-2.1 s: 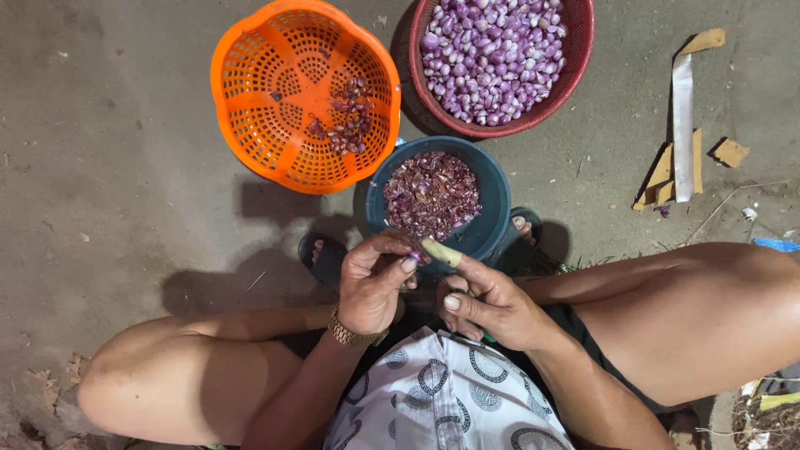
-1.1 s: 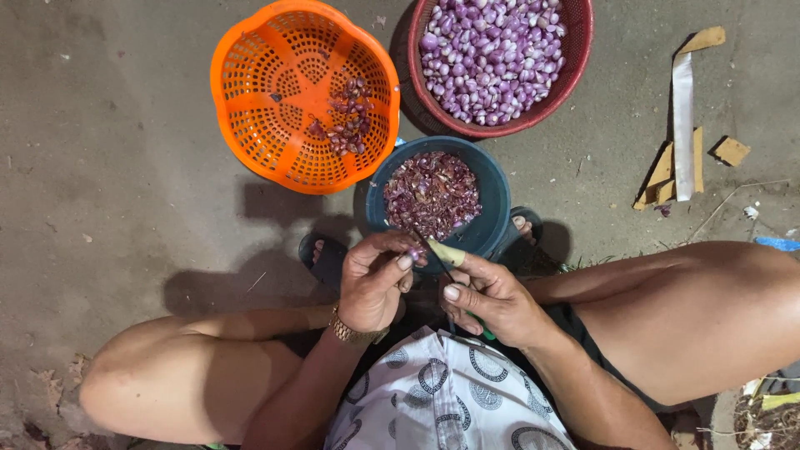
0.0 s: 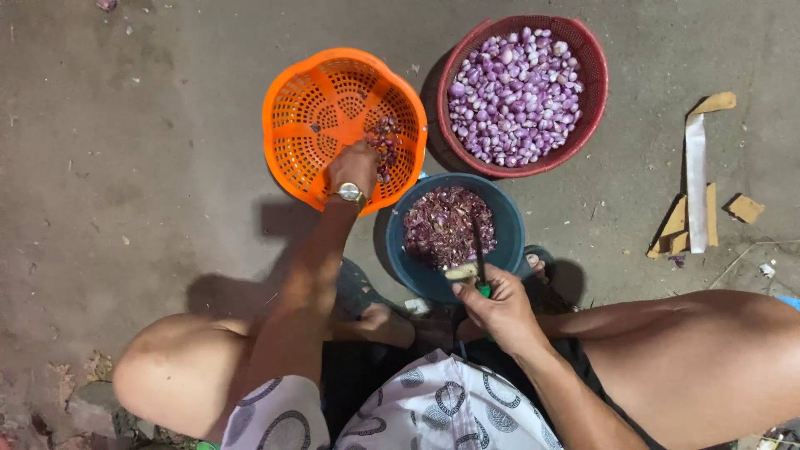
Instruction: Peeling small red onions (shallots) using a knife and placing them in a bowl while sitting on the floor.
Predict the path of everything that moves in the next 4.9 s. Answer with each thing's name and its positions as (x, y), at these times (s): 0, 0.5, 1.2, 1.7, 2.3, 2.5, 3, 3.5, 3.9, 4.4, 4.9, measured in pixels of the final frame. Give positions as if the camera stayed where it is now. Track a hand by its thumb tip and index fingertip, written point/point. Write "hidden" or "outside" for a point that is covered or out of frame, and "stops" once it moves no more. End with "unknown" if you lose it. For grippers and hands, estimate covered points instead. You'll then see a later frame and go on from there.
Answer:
green-handled knife: (480, 260) (456, 261) (476, 279) (484, 295) (774, 323) (767, 321) (758, 308) (741, 297) (721, 291) (715, 288) (669, 280)
small purple shallot: hidden hidden (415, 234) (401, 287) hidden hidden hidden hidden hidden hidden hidden
left hand: (372, 165)/(374, 160) (370, 157)/(367, 146) (405, 228)/(411, 213) (395, 279)/(403, 270) (424, 233)/(425, 225) (426, 228)/(430, 214) (419, 232)/(420, 225) (429, 221)/(430, 215) (429, 215)/(430, 211) (439, 219)/(433, 205) (448, 250)/(453, 245)
right hand: (454, 287)/(457, 276) (456, 280)/(454, 242) (483, 283)/(470, 247) (502, 286)/(484, 256) (793, 335)/(799, 279) (786, 330)/(789, 272) (760, 332)/(763, 266) (740, 324)/(743, 258) (712, 316)/(717, 259) (693, 315)/(705, 259) (650, 309)/(666, 246)

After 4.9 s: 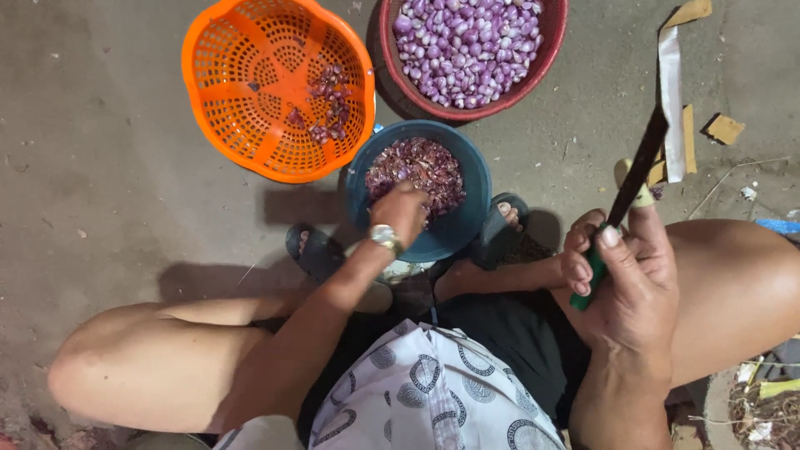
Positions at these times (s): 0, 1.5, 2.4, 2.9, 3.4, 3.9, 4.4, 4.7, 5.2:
green-handled knife: (622, 202) (590, 214) (458, 263) (443, 273) (396, 289) (401, 279) (425, 281) (428, 277) (414, 282)
small purple shallot: hidden hidden (414, 240) (397, 257) (388, 259) (387, 268) (396, 260) (383, 253) (400, 264)
left hand: (416, 207)/(422, 202) (435, 192)/(434, 188) (416, 248)/(416, 226) (403, 265)/(401, 242) (386, 272)/(379, 251) (393, 277)/(381, 264) (394, 270)/(392, 248) (380, 259)/(379, 242) (406, 276)/(390, 261)
right hand: (602, 235)/(620, 167) (571, 245)/(589, 181) (463, 276)/(451, 225) (455, 289)/(438, 240) (425, 319)/(399, 260) (420, 311)/(398, 261) (431, 289)/(411, 251) (437, 292)/(418, 245) (427, 308)/(408, 259)

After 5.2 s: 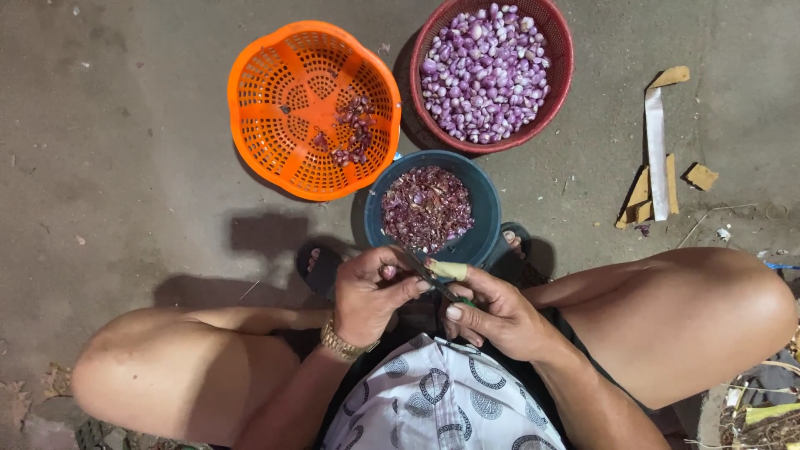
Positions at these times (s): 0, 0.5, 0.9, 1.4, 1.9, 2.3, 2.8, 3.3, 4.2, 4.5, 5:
green-handled knife: (440, 286) (457, 281) (454, 283) (438, 281) (455, 284) (449, 283) (465, 278) (439, 280) (437, 280) (443, 278) (437, 283)
left hand: (429, 283)/(414, 268) (414, 266)/(415, 258) (413, 267)/(410, 253) (418, 266)/(409, 260) (416, 269)/(416, 257) (418, 271)/(416, 252) (412, 266)/(413, 253) (423, 273)/(410, 267) (414, 273)/(405, 259) (419, 274)/(413, 260) (419, 271)/(416, 257)
right hand: (452, 311)/(435, 265) (462, 293)/(446, 255) (459, 298)/(441, 245) (453, 310)/(435, 261) (460, 296)/(445, 248) (457, 301)/(439, 253) (464, 293)/(450, 243) (453, 308)/(433, 258) (449, 312)/(430, 260) (452, 305)/(434, 259) (453, 314)/(434, 262)

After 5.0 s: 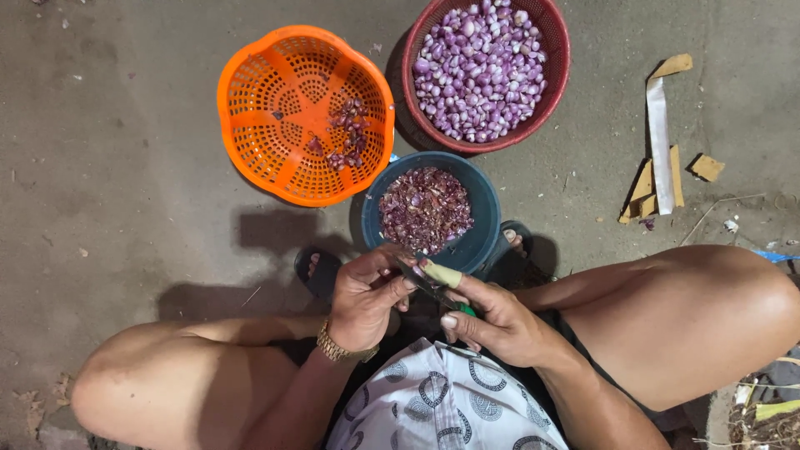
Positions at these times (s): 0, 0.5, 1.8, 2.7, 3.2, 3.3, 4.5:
green-handled knife: (432, 289) (454, 281) (435, 288) (449, 264) (456, 264) (451, 275) (422, 276)
small purple shallot: hidden hidden hidden hidden (405, 214) (393, 238) (411, 268)
left hand: (415, 276)/(412, 262) (408, 275)/(407, 259) (411, 276)/(403, 263) (457, 200)/(452, 198) (409, 223)/(401, 181) (394, 249)/(388, 221) (415, 281)/(401, 264)
right hand: (450, 320)/(429, 269) (457, 301)/(442, 253) (447, 317)/(430, 264) (444, 262)/(441, 227) (449, 262)/(443, 219) (449, 269)/(434, 232) (437, 301)/(419, 257)

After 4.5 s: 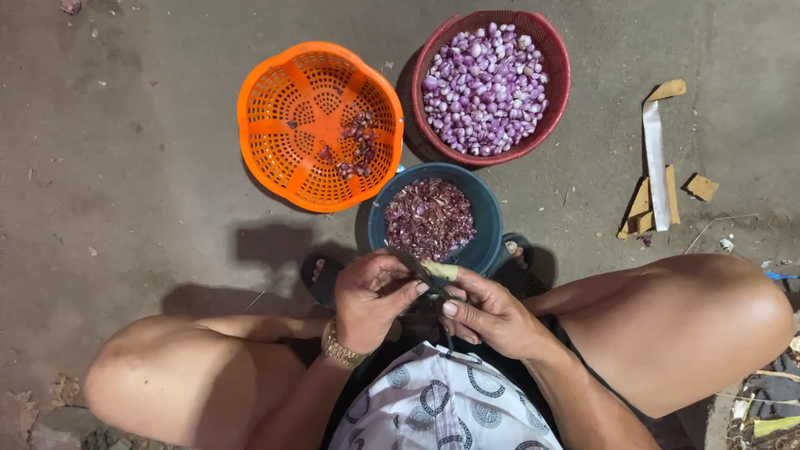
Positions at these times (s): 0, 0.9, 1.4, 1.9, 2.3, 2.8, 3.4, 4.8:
green-handled knife: (432, 283) (462, 277) (439, 282) (450, 289) (461, 275) (436, 284) (451, 287) (437, 295)
small purple shallot: (421, 275) (413, 259) (419, 266) (423, 268) (409, 260) (419, 269) (422, 268) (415, 266)
left hand: (425, 288)/(412, 271) (411, 264)/(411, 249) (421, 275)/(408, 262) (426, 276)/(417, 257) (401, 262)/(408, 249) (419, 276)/(411, 264) (417, 275)/(417, 255) (413, 277)/(409, 261)
right hand: (447, 307)/(430, 264) (463, 278)/(450, 239) (449, 304)/(433, 256) (455, 296)/(440, 260) (465, 286)/(453, 250) (448, 307)/(433, 261) (456, 296)/(443, 254) (449, 315)/(433, 261)

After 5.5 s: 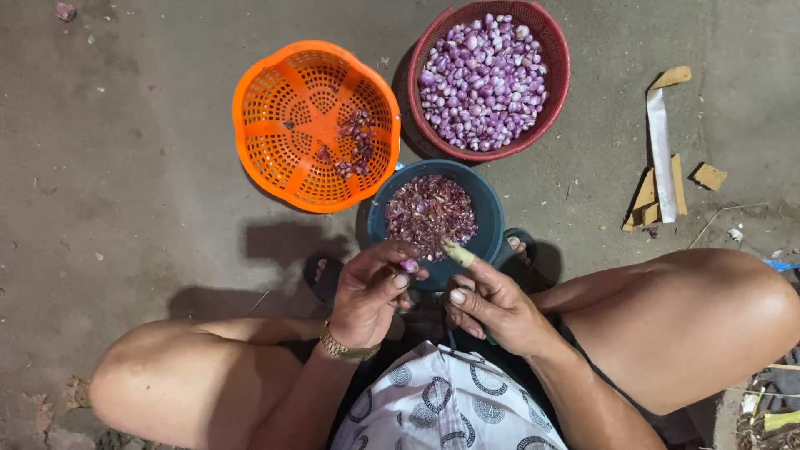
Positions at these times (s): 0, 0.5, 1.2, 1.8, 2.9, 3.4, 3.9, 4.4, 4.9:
green-handled knife: (458, 285) (434, 287) (436, 286) (462, 280) (452, 286) (438, 284) (434, 287) (438, 286) (454, 284)
left hand: (402, 275)/(402, 256) (419, 281)/(407, 270) (420, 280)/(407, 266) (399, 271)/(402, 249) (420, 279)/(411, 259) (423, 280)/(410, 263) (413, 275)/(401, 263) (418, 277)/(402, 267) (407, 274)/(403, 262)
right hand: (459, 294)/(446, 245) (448, 310)/(429, 266) (451, 313)/(432, 264) (460, 295)/(447, 244) (454, 304)/(439, 254) (449, 305)/(434, 264) (445, 314)/(430, 262) (447, 309)/(432, 264) (456, 296)/(444, 250)

